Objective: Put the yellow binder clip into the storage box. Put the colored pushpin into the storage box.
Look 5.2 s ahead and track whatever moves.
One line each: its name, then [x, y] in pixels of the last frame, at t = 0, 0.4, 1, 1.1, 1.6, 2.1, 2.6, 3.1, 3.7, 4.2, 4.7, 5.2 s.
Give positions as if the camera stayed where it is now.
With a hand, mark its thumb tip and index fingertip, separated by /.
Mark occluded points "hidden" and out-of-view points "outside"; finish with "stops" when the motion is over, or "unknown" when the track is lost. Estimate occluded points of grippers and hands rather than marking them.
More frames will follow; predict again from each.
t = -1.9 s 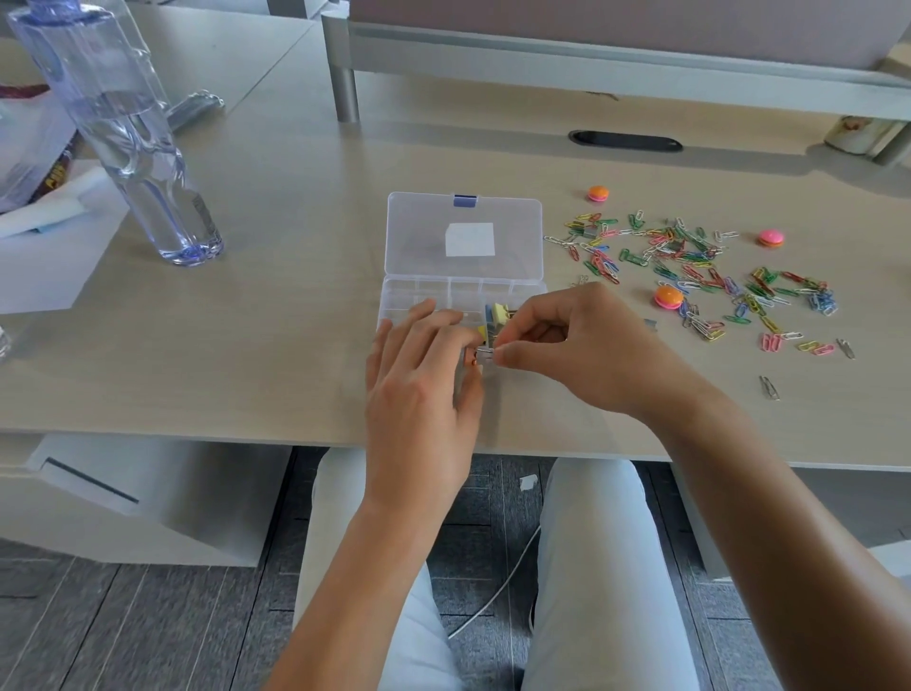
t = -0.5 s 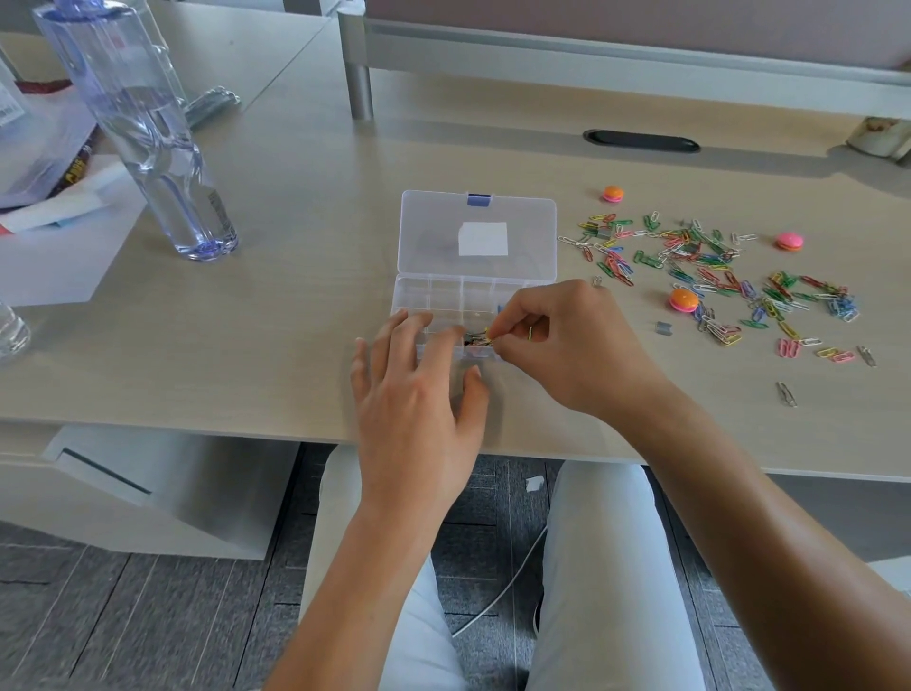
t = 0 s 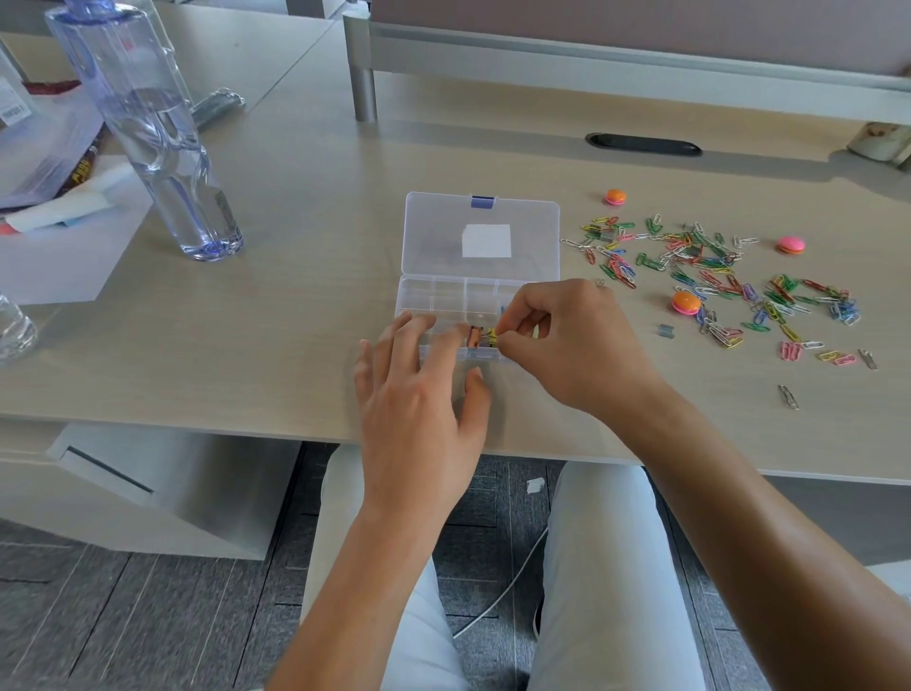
left hand: [466, 373]/[459, 333] [468, 374]/[464, 329] [473, 371]/[466, 332] [474, 369]/[465, 330] [474, 372]/[462, 343] [472, 373]/[463, 346] [472, 372]/[463, 345] [473, 371]/[462, 342] [472, 371]/[463, 346] [477, 378]/[462, 353] [491, 380]/[472, 344] [590, 379]/[563, 337]
right hand: [508, 340]/[501, 341] [510, 339]/[503, 341] [510, 338]/[501, 339] [510, 338]/[501, 341] [507, 345]/[490, 343] [502, 343]/[494, 346] [514, 335]/[490, 343] [502, 334]/[498, 344] [509, 347]/[495, 353] [541, 336]/[532, 328] [551, 350]/[566, 315] [653, 369]/[664, 347]

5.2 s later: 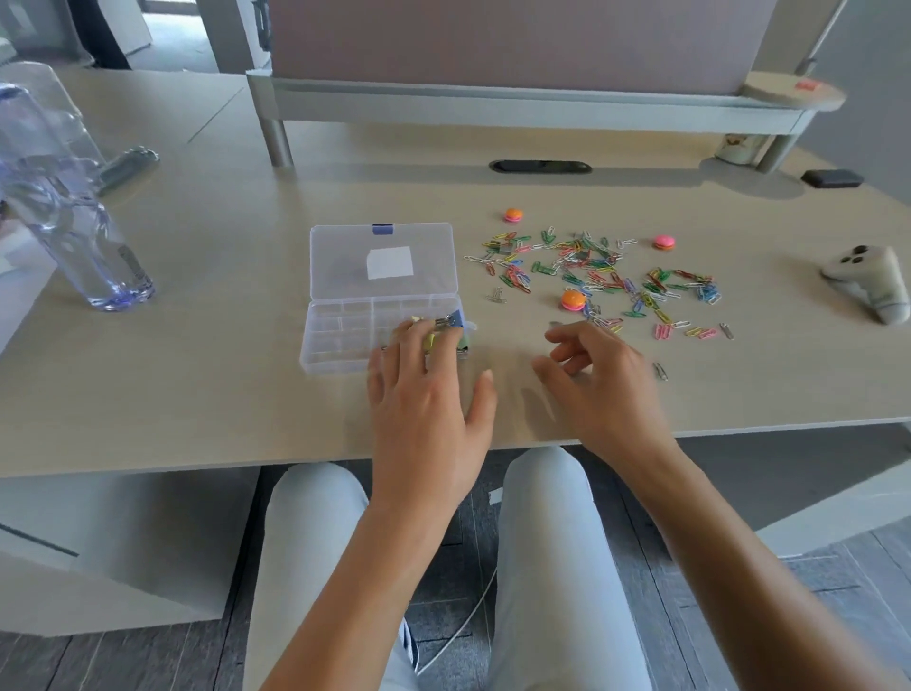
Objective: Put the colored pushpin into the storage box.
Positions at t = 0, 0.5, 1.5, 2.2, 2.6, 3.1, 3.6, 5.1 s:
orange and pink pushpin: [512, 215] [512, 215] [548, 220] [538, 228] [544, 223] [542, 221] [509, 235] [410, 303]
pink round pushpin: [663, 242] [663, 242] [667, 232] [659, 230] [656, 231] [652, 227] [585, 248] [447, 303]
left hand: [477, 374]/[453, 341] [595, 316]/[567, 302] [562, 210]/[549, 214] [555, 225]/[548, 226] [559, 223]/[554, 223] [553, 216]/[547, 217] [520, 233]/[519, 228] [409, 293]/[408, 300]
right hand: [539, 360]/[547, 340] [677, 324]/[679, 318] [670, 229]/[675, 241] [658, 222]/[661, 234] [654, 224]/[656, 237] [650, 220]/[651, 232] [582, 250]/[583, 250] [464, 298]/[446, 293]

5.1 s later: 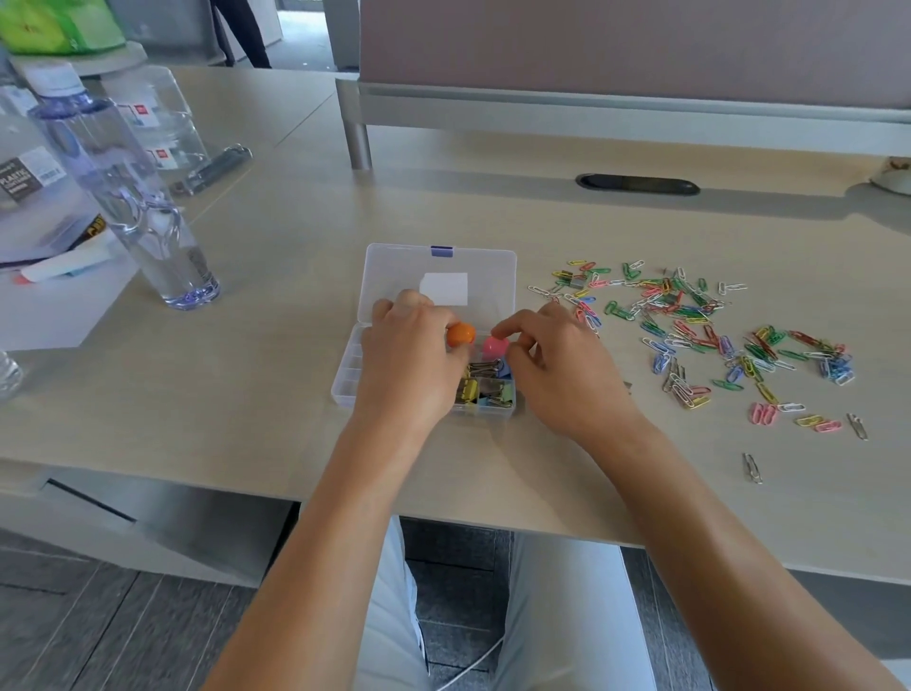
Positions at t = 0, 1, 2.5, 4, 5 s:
orange and pink pushpin: hidden hidden hidden [431, 314] [431, 342]
orange and pink pushpin: [460, 333] [456, 337] [427, 336] [461, 345] [467, 346]
left hand: [455, 330]/[454, 336] [452, 333]/[448, 331] [417, 336]/[416, 341] [446, 345]/[455, 325] [434, 374]/[433, 348]
right hand: [515, 343]/[496, 334] [513, 316]/[513, 320] [475, 347]/[488, 332] [549, 335]/[521, 334] [485, 342]/[459, 337]

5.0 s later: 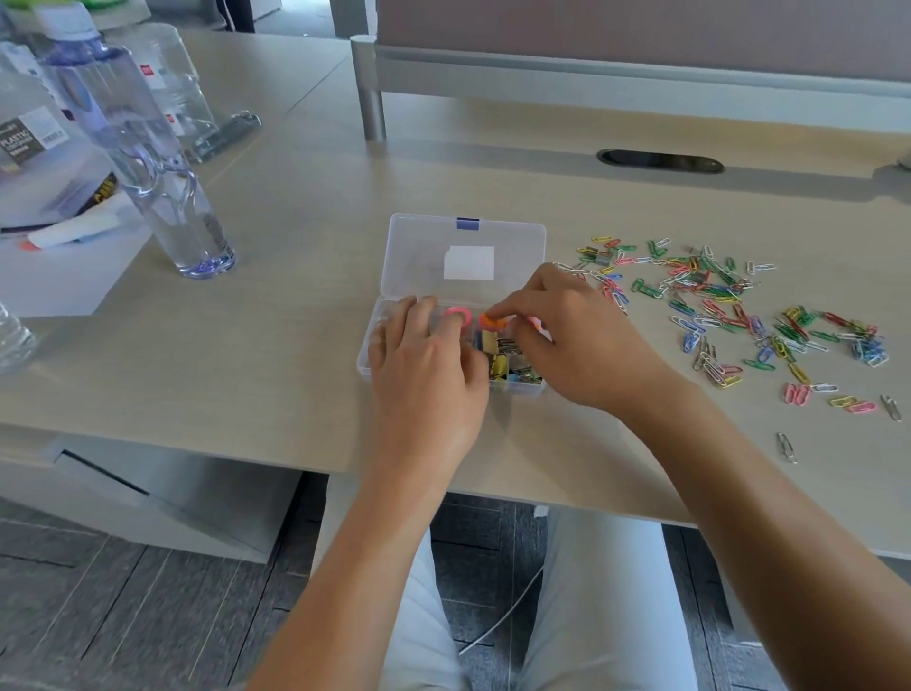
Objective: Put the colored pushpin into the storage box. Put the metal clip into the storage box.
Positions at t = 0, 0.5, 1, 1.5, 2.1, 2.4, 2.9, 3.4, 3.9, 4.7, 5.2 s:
small silver metal clip: hidden hidden hidden hidden hidden hidden hidden hidden hidden [617, 201] [596, 214]
left hand: [462, 347]/[460, 321] [453, 348]/[458, 320] [476, 354]/[475, 331] [475, 352]/[474, 329] [620, 308]/[621, 280] [632, 271]/[617, 256] [596, 255]/[609, 253] [618, 212]/[630, 207] [593, 239]/[602, 242] [614, 208]/[609, 211] [585, 219]/[611, 204]
right hand: [516, 315]/[487, 310] [511, 321]/[482, 314] [539, 322]/[507, 311] [531, 323]/[494, 316] [665, 370]/[669, 350] [658, 361]/[658, 359] [704, 278]/[705, 277] [726, 248]/[706, 247] [715, 231]/[697, 234] [639, 251]/[627, 246] [616, 252]/[609, 250]

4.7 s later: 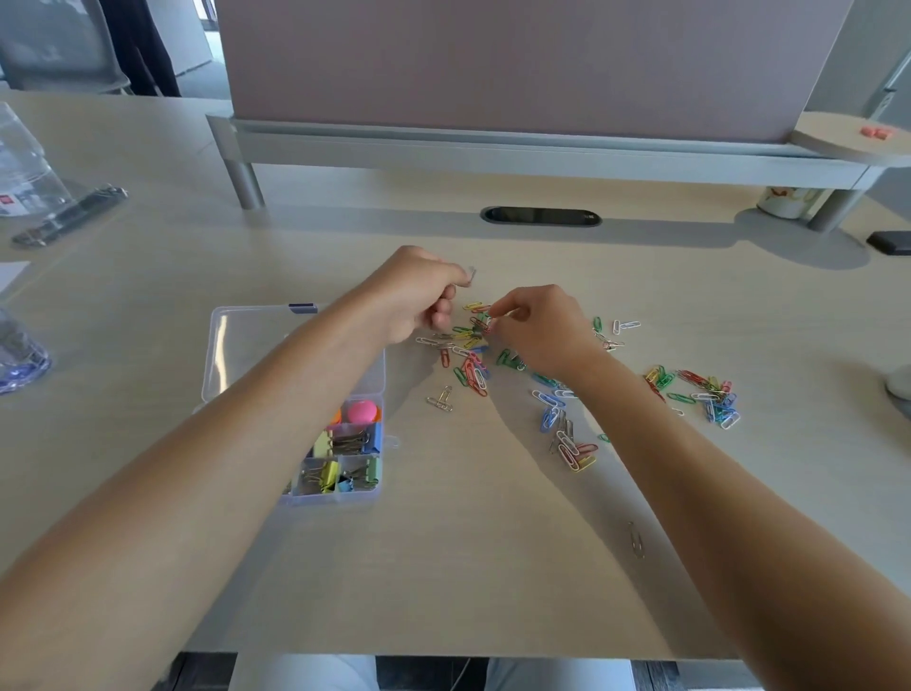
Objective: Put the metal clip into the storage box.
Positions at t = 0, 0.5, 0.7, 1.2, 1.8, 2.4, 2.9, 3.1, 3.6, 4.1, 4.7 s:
small silver metal clip: hidden hidden hidden [665, 299] [689, 363] hidden hidden hidden hidden hidden hidden
small silver metal clip: [470, 275] [442, 292] [441, 299] hidden hidden hidden [488, 398] [487, 416] [545, 446] hidden hidden
left hand: [466, 282]/[463, 284] [431, 299]/[455, 282] [435, 292]/[460, 282] [499, 314]/[533, 295] [577, 307]/[556, 307] [521, 298]/[518, 302] [500, 357]/[502, 366] [501, 390]/[507, 379] [551, 427]/[570, 410] [680, 425]/[700, 442] [528, 414]/[548, 422]
right hand: [500, 322]/[489, 317] [479, 324]/[474, 321] [483, 322]/[482, 316] [656, 303]/[646, 287] [696, 320]/[692, 311] [609, 325]/[602, 330] [573, 334]/[566, 336] [579, 320]/[582, 334] [751, 385]/[737, 394] [834, 443]/[801, 435] [713, 407]/[689, 410]

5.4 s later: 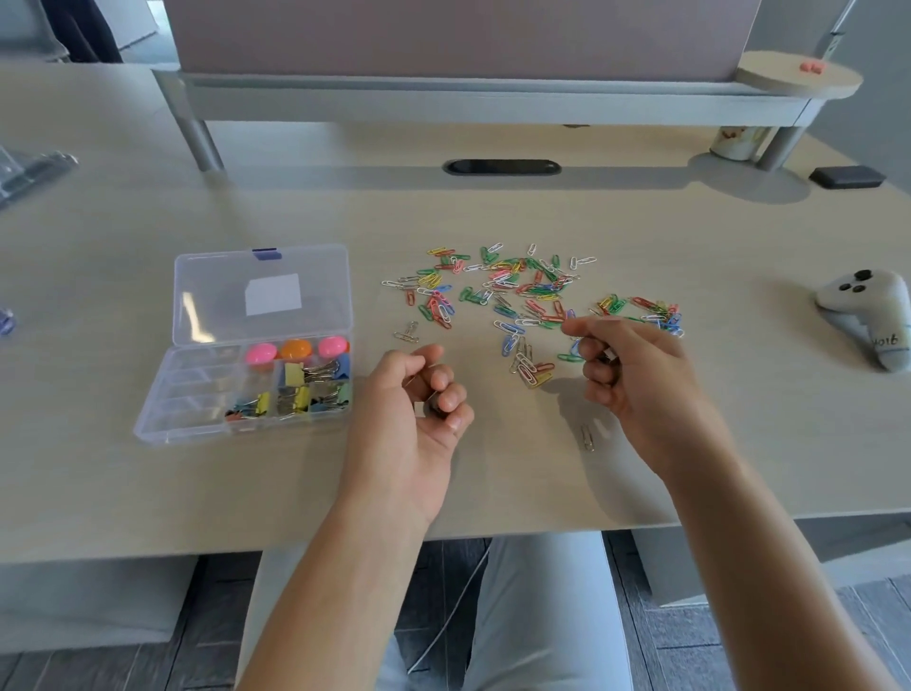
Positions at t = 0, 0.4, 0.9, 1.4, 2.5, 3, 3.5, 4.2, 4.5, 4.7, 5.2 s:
small silver metal clip: hidden hidden hidden hidden hidden hidden hidden [667, 406] [584, 425] [458, 427] [351, 404]
small silver metal clip: hidden hidden hidden hidden hidden hidden hidden [678, 402] [624, 413] [493, 423] [375, 403]
small silver metal clip: hidden hidden hidden hidden hidden hidden hidden hidden [607, 412] [472, 419] [357, 397]
small silver metal clip: [421, 409] hidden hidden hidden hidden hidden hidden hidden [430, 465] [330, 473] [219, 452]
small silver metal clip: [436, 407] hidden hidden hidden hidden hidden hidden hidden [462, 455] [356, 453] [239, 434]
small silver metal clip: hidden hidden hidden hidden hidden hidden hidden hidden [458, 448] [350, 446] [217, 424]
left hand: [430, 363]/[442, 353] [431, 364]/[455, 352] [593, 361]/[591, 361] [608, 362]/[593, 364] [496, 350]/[490, 336] [504, 326]/[513, 319] [453, 327]/[453, 328] [482, 422]/[503, 410] [441, 426]/[476, 388] [315, 426]/[366, 383] [197, 426]/[222, 366]
right hand: [587, 330]/[563, 331] [555, 329]/[533, 341] [681, 343]/[666, 314] [688, 349]/[663, 328] [583, 319]/[563, 302] [567, 271]/[544, 262] [512, 275]/[486, 269] [675, 363]/[644, 351] [693, 378]/[598, 358] [560, 396]/[476, 379] [413, 363]/[347, 356]

